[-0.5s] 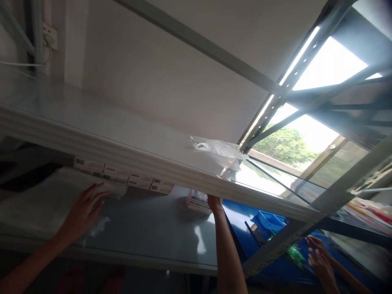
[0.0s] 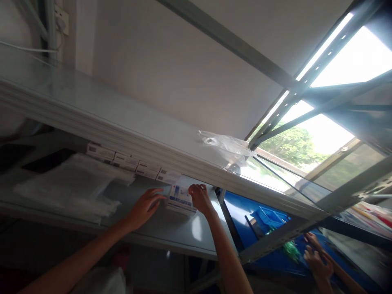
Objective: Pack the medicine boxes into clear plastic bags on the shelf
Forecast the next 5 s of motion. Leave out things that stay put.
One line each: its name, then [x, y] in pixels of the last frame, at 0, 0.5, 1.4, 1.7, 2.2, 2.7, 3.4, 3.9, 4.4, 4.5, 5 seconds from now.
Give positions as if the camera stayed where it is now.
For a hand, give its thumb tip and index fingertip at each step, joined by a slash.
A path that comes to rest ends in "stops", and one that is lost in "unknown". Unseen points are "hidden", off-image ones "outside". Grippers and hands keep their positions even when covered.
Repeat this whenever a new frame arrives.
clear plastic bag: [182, 197] [157, 211] [157, 209] [156, 209] [152, 212] [149, 209] [144, 214] [149, 218] stops
stack of white and blue medicine boxes: [182, 198] [157, 211] stops
left hand: [159, 201]/[166, 199] [154, 198]/[161, 194] [158, 186]/[157, 188] [145, 173]/[146, 172] [145, 176]/[147, 174] [151, 210]/[168, 203] [134, 233]/[143, 239] [131, 215]/[136, 212] [146, 190]/[148, 194] [146, 188]/[149, 191] [140, 220]/[141, 203]
right hand: [194, 193]/[189, 194] [166, 197]/[165, 197] [178, 195]/[176, 198] [185, 193]/[181, 199] [185, 200]/[181, 200] [159, 209]/[151, 206] [152, 217]/[149, 215] [175, 215]/[178, 210] [176, 202]/[175, 203] [176, 199]/[173, 205] [177, 218]/[173, 226]

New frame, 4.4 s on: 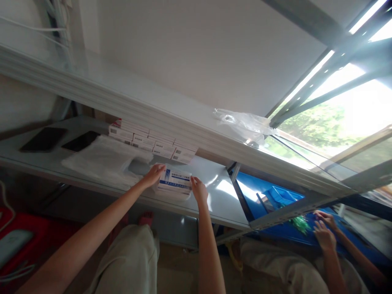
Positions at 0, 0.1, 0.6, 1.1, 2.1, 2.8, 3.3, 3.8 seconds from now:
left hand: [165, 167]/[167, 170] [164, 165]/[166, 168] [162, 190]/[161, 177] [149, 200]/[159, 191] [146, 201]/[153, 193] [167, 193]/[164, 166] [166, 194]/[165, 169] [166, 193]/[165, 170]
right hand: [192, 177]/[191, 179] [192, 175]/[189, 181] [193, 191]/[190, 197] [184, 193]/[185, 177] [196, 217]/[189, 206] [186, 188]/[190, 174] [191, 179]/[187, 175] [187, 179]/[185, 178]

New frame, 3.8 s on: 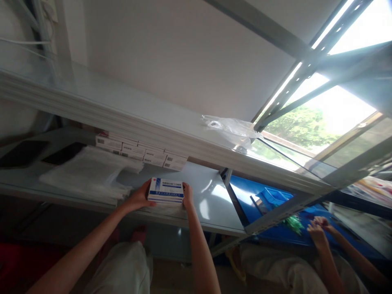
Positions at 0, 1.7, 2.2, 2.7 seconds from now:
stack of white and blue medicine boxes: [167, 190] [171, 181] stops
left hand: [157, 204]/[156, 179] [157, 198]/[158, 170] [158, 195]/[158, 170] [157, 193]/[159, 171]
right hand: [180, 187]/[177, 186] [177, 199]/[186, 171] [178, 196]/[184, 170] [177, 195]/[184, 170]

